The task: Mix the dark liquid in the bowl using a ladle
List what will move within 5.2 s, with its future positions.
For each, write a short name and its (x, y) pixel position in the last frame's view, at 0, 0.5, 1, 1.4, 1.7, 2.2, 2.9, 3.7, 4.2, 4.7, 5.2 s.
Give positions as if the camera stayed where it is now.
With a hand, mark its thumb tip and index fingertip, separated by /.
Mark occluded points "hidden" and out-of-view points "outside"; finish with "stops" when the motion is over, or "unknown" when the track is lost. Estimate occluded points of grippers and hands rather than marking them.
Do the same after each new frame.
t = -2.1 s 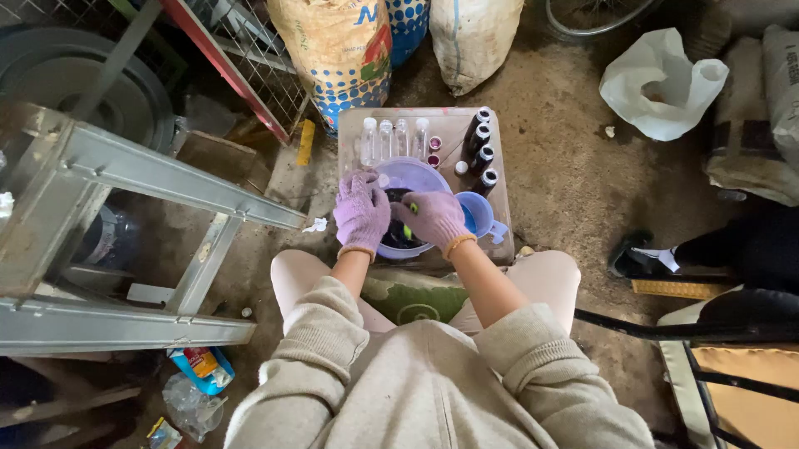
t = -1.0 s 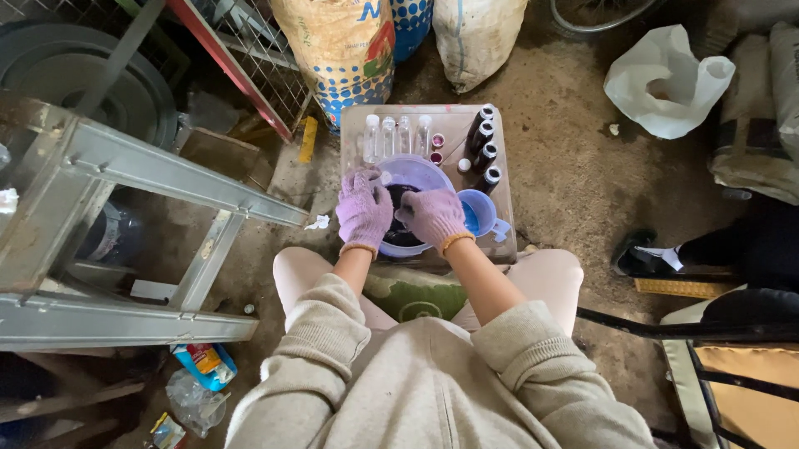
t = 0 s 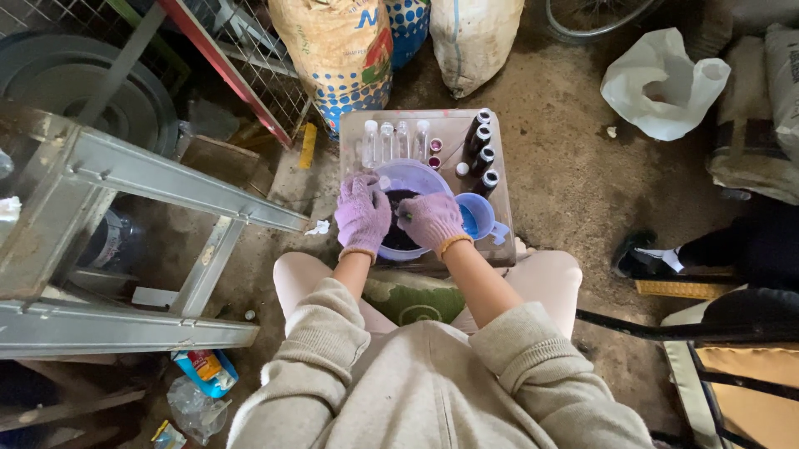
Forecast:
right hand: (399, 221)/(400, 212) (394, 206)/(397, 199) (397, 214)/(402, 206) (397, 209)/(401, 204) stops

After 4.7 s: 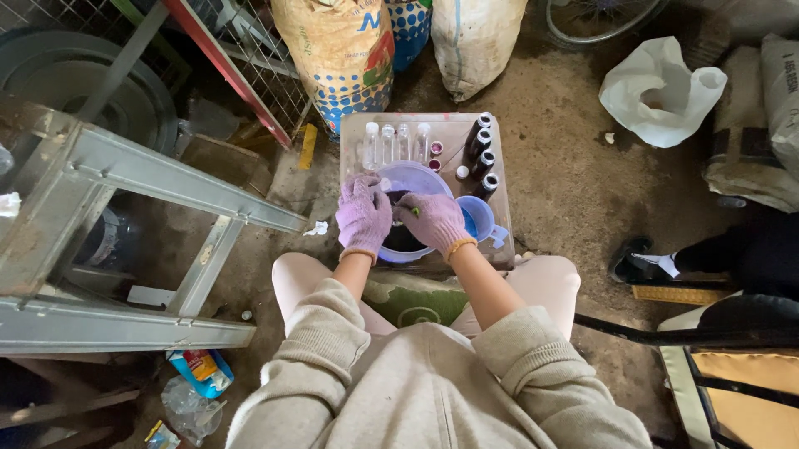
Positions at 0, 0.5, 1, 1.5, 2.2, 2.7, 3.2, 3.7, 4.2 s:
right hand: (401, 211)/(403, 207) (400, 209)/(402, 205) (402, 214)/(406, 208) (397, 219)/(403, 210) (396, 224)/(399, 215) (400, 228)/(402, 221) (395, 216)/(398, 208) (400, 216)/(405, 211) (400, 221)/(402, 214)

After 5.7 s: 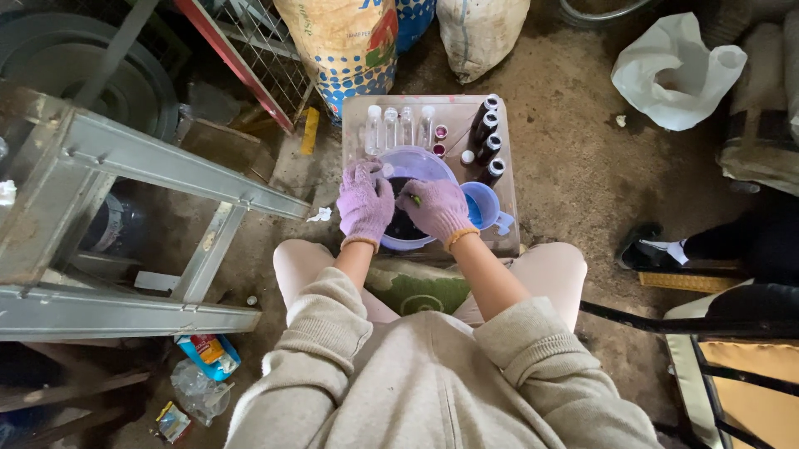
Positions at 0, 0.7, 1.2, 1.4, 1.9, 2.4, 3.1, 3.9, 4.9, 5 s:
right hand: (404, 198)/(405, 193) (402, 205)/(405, 199) (402, 206)/(403, 199) (396, 217)/(399, 207) (404, 209)/(403, 202) (399, 197)/(404, 199) stops

